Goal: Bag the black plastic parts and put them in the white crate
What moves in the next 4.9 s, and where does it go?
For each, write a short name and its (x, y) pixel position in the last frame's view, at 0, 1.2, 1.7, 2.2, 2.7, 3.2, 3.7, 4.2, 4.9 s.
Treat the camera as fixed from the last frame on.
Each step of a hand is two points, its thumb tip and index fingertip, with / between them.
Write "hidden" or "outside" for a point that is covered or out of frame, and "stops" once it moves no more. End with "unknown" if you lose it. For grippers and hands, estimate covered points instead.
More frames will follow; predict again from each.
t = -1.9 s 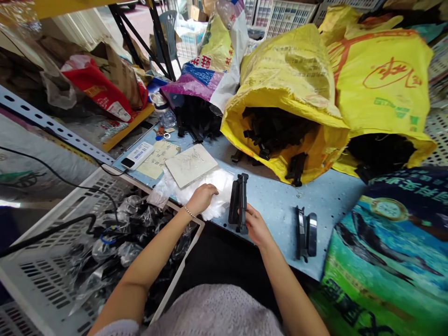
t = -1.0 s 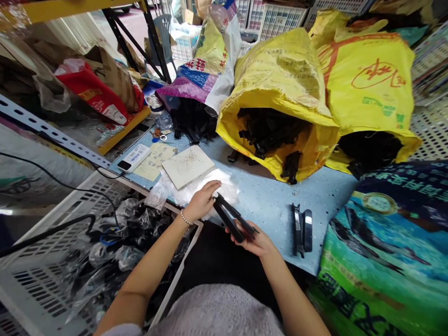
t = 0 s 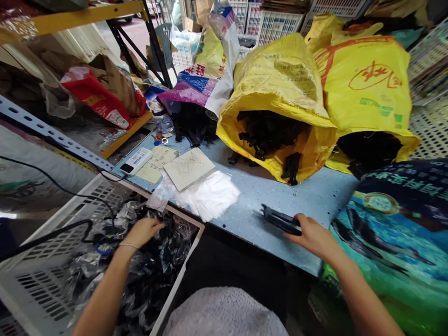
pair of black plastic parts: (281, 220) (228, 200) (138, 253) hidden hidden hidden hidden hidden hidden
pair of black plastic parts: (291, 168) (291, 168) (291, 168) (287, 173) (254, 209) (253, 204) (267, 194) (269, 197) (290, 216)
small clear plastic bag: hidden (224, 192) (140, 249) hidden hidden hidden hidden hidden hidden
left hand: (167, 224)/(163, 232) (216, 216)/(231, 202) (133, 255)/(140, 250) (160, 238)/(156, 242) (253, 210)/(249, 195) (250, 197)/(247, 186) (265, 204)/(257, 182) (261, 212)/(257, 185) (262, 196)/(263, 185)
right hand: (286, 232)/(290, 220) (232, 209)/(231, 212) (251, 210)/(244, 201) (291, 177)/(289, 174) (266, 211)/(263, 211) (251, 228)/(253, 232) (252, 225)/(248, 227) (273, 198)/(272, 213) (276, 143)/(276, 142)

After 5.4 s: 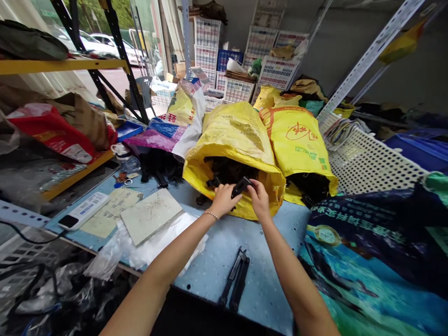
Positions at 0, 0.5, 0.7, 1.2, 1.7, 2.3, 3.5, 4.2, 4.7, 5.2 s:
pair of black plastic parts: (240, 188) (227, 235) (215, 239) (233, 258) (239, 285) stops
pair of black plastic parts: hidden hidden hidden (225, 203) (223, 236) (211, 243) (224, 277) stops
pair of black plastic parts: hidden hidden hidden hidden hidden hidden hidden hidden (224, 250) (214, 240)
left hand: (241, 197)/(238, 187) (232, 242)/(227, 219) (226, 230)/(225, 226) (234, 261)/(230, 244) (230, 234)/(229, 223) (213, 236)/(215, 237) unknown
right hand: (249, 186)/(249, 181) (240, 221)/(238, 233) (227, 251)/(226, 255) (229, 195)/(232, 204) (235, 225)/(234, 229) (226, 221)/(227, 231) (221, 246)/(221, 257) (253, 179)/(249, 185) (246, 256)/(235, 251) (224, 233)/(225, 249)

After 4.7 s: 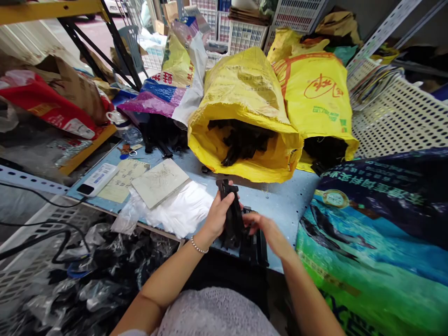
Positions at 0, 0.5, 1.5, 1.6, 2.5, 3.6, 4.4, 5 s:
pair of black plastic parts: (232, 211) (221, 203) (225, 222) (225, 219) (215, 194) (198, 204) (198, 204) (194, 225)
left hand: (235, 193)/(233, 184) (221, 202)/(219, 186) (208, 206)/(221, 208) unknown
right hand: (253, 215)/(242, 212) (232, 196)/(232, 210) (230, 244)/(235, 223) (226, 242)/(227, 227) (210, 209)/(205, 207) (199, 216)/(194, 216) (198, 218)/(196, 217) (200, 227)/(189, 240)

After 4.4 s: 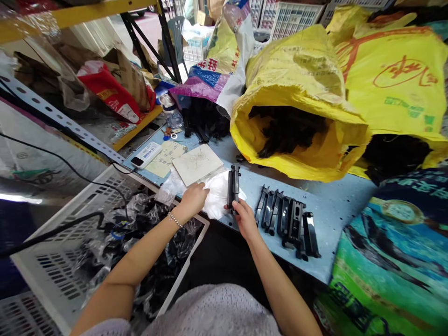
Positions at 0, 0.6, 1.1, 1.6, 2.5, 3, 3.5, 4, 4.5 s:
pair of black plastic parts: (282, 217) (282, 217) (282, 217) (282, 217) (282, 217) (282, 217) (279, 211) (258, 205) (238, 215)
pair of black plastic parts: (265, 207) (265, 207) (265, 207) (255, 203) (235, 207) (206, 221) hidden hidden hidden
pair of black plastic parts: (233, 189) (228, 208) (164, 242) (167, 222) hidden hidden hidden hidden hidden
small clear plastic bag: (216, 193) (222, 192) (163, 234) (169, 220) hidden hidden hidden hidden hidden
small clear plastic bag: hidden hidden hidden hidden (222, 188) (204, 217) hidden hidden hidden
left hand: (203, 195)/(210, 194) (212, 209)/(226, 192) (160, 258)/(170, 250) (185, 215)/(183, 223) (212, 190)/(222, 181) (202, 259)/(217, 251) (159, 214)/(155, 217) (228, 199)/(225, 201) (213, 193)/(224, 182)
right hand: (233, 202)/(229, 201) (234, 210)/(223, 221) (258, 219)/(265, 213) (261, 212)/(259, 206) (236, 217)/(233, 216) (237, 233)/(229, 222) (279, 221)/(277, 212) (260, 212)/(259, 202) (241, 219)/(236, 218)

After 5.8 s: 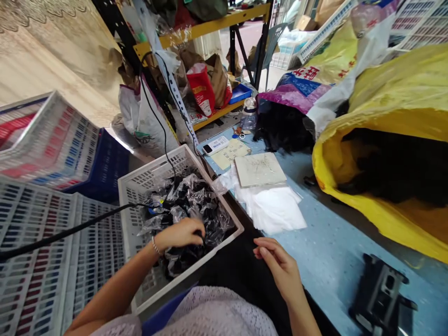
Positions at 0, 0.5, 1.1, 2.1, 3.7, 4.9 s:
pair of black plastic parts: (403, 316) (403, 316) (403, 316) (403, 316) (403, 316) (299, 232)
pair of black plastic parts: (377, 294) (377, 294) (377, 294) (291, 232) hidden hidden
small clear plastic bag: hidden hidden hidden hidden (275, 209) (286, 206)
left hand: (200, 240)/(203, 235) (195, 201)/(192, 202) (280, 218)/(275, 216) (269, 218)/(290, 205) (219, 191)/(214, 195) (273, 223)/(301, 217)
right hand: (263, 251)/(256, 243) (305, 274)/(298, 265) (430, 333)/(396, 290) (292, 244)/(307, 230) (393, 330)/outside (293, 237)/(285, 238)

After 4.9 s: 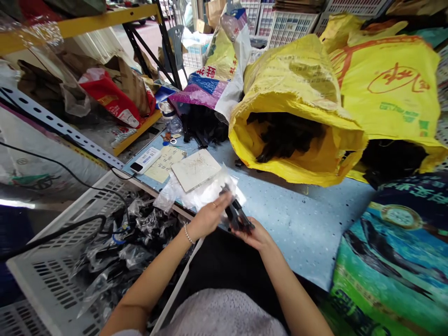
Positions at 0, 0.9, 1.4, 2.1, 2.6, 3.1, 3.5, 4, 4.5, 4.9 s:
pair of black plastic parts: hidden (270, 148) (273, 150) (285, 226) (270, 220) (268, 204) (280, 228) stops
pair of black plastic parts: hidden hidden hidden hidden hidden hidden hidden (267, 192) (261, 196) (263, 212)
left hand: (220, 214)/(235, 199) (140, 196)/(139, 197) (214, 228)/(217, 227) (277, 218)/(271, 192) (274, 212)/(266, 190) (271, 196)/(260, 182) (278, 216)/(280, 205) (276, 181)/(277, 185) (273, 187)/(270, 184) (265, 202)/(264, 196)
right hand: (236, 217)/(233, 221) (252, 202)/(248, 198) (272, 161)/(267, 160) (290, 196)/(276, 186) (272, 206)/(274, 205) (262, 230)/(262, 235) (284, 136)/(291, 131) (292, 202)/(288, 188) (275, 205)/(271, 207) (278, 161)/(275, 165)

